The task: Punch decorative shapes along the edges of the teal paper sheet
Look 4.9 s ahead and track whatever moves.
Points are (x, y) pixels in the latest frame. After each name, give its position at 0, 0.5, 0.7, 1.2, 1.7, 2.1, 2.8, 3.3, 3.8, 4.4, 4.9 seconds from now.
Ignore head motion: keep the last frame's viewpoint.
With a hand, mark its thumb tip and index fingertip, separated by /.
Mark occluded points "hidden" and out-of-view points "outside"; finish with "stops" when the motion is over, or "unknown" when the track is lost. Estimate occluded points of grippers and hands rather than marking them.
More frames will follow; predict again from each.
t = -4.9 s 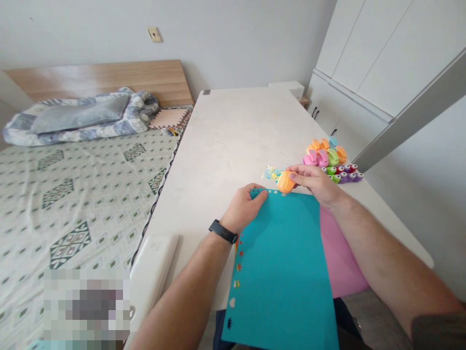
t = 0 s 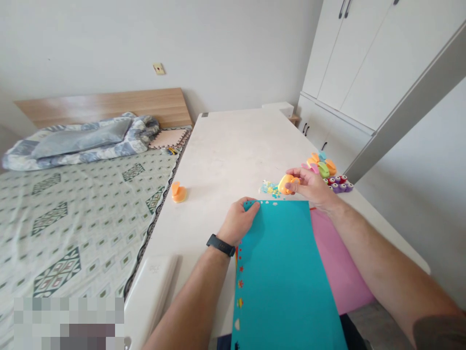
orange craft punch: (287, 185) (285, 187) (285, 185) (286, 190) (287, 190) (287, 192) (286, 192) (286, 192) (286, 200) stops
right hand: (286, 186)/(287, 175) (284, 195)/(284, 177) (285, 194)/(284, 176) (287, 191)/(281, 180) (288, 191)/(281, 181) (287, 191)/(281, 183) (288, 187)/(280, 184) (288, 186)/(280, 185) (286, 198)/(278, 191) (286, 203)/(279, 196) (284, 202)/(279, 197)

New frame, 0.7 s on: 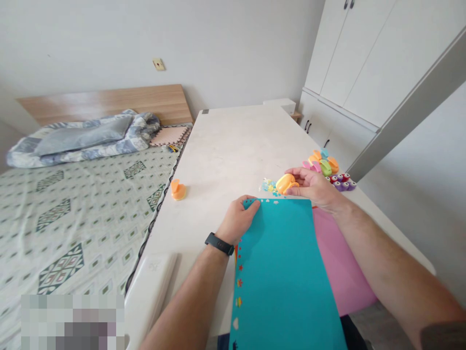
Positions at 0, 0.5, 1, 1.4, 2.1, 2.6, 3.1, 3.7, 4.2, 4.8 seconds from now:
orange craft punch: (286, 184) (287, 189) (288, 189) (288, 191) (287, 191) (287, 191) (287, 200) (287, 203) stops
right hand: (286, 194)/(285, 175) (288, 190)/(282, 179) (289, 190)/(282, 179) (288, 190)/(282, 182) (289, 186)/(281, 183) (289, 185)/(281, 184) (287, 197)/(279, 190) (286, 203)/(279, 195) stops

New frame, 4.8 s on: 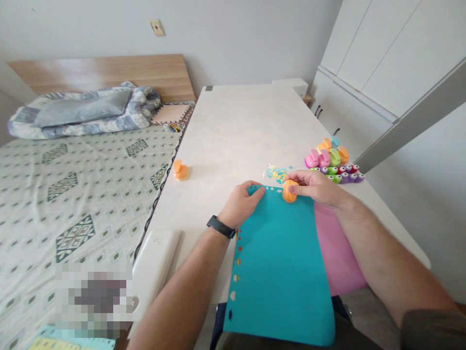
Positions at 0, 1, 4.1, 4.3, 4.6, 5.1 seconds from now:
teal paper sheet: (280, 259) (281, 258) hidden hidden (278, 264) (279, 272)
orange craft punch: (290, 192) (291, 183) (189, 170) stops
right hand: (288, 190)/(284, 185) (290, 181)/(286, 175) (181, 174)/(189, 166) (184, 164)/(193, 152) (221, 151)/(228, 140) (294, 160)/(297, 151)

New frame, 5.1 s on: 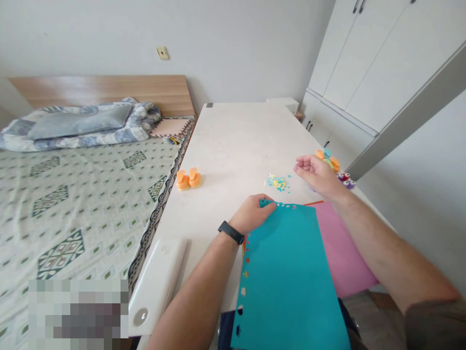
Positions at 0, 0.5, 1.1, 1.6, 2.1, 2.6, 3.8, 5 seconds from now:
teal paper sheet: (286, 274) (296, 274) (297, 274) (299, 275) (301, 274) (304, 276) (306, 274) (295, 269)
left hand: (277, 204)/(276, 207) (286, 219)/(285, 222) (287, 221)/(286, 222) (287, 235)/(291, 233) (286, 238)/(292, 235) (286, 238)/(291, 235) (286, 231)/(289, 230) (275, 202)/(272, 205)
right hand: (293, 168)/(296, 161) (304, 178)/(294, 177) (306, 175)/(291, 181) (308, 178)/(294, 192) (311, 176)/(295, 189) (318, 170)/(299, 184) (326, 162)/(309, 173) (330, 161)/(323, 162)

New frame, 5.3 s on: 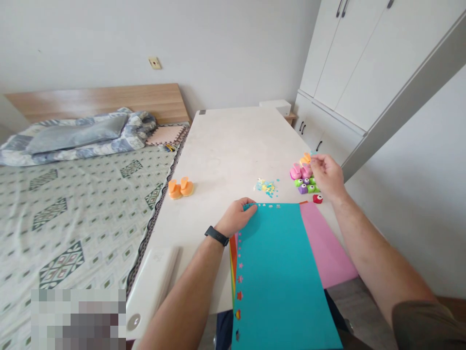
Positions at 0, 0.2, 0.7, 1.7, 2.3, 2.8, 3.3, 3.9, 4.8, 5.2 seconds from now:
teal paper sheet: (278, 269) (277, 268) (277, 266) (275, 264) (274, 264) (276, 263) (276, 261) (274, 260) (274, 260) (275, 256)
orange craft punch: (305, 159) (305, 159) (305, 159) hidden (297, 152) (280, 182) (283, 188) (281, 191) (283, 191) (282, 195)
left hand: (259, 206)/(258, 209) (259, 206)/(257, 208) (257, 205)/(256, 207) (257, 204)/(256, 207) (257, 204)/(256, 207) (257, 203)/(256, 205) (256, 201)/(255, 204) (255, 199)/(254, 202) stops
right hand: (311, 161)/(310, 159) (309, 157)/(310, 156) (297, 163)/(300, 162) unknown

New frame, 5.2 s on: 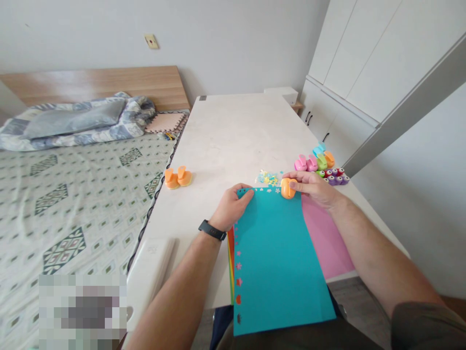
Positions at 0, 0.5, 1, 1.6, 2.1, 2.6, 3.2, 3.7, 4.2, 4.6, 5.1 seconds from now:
orange craft punch: (288, 189) (287, 190) (287, 191) (286, 189) (290, 175) (285, 173) (284, 171) (284, 173) (281, 172) (281, 172) (278, 166)
right hand: (289, 184)/(283, 178) (288, 186)/(282, 180) (286, 186)/(282, 182) (285, 186)/(282, 181) (295, 171)/(292, 167) (289, 175)/(290, 162) (287, 164)/(286, 163) (283, 166)/(284, 167) (305, 144)/(307, 141) (306, 142)/(310, 138) (277, 163)/(280, 161)

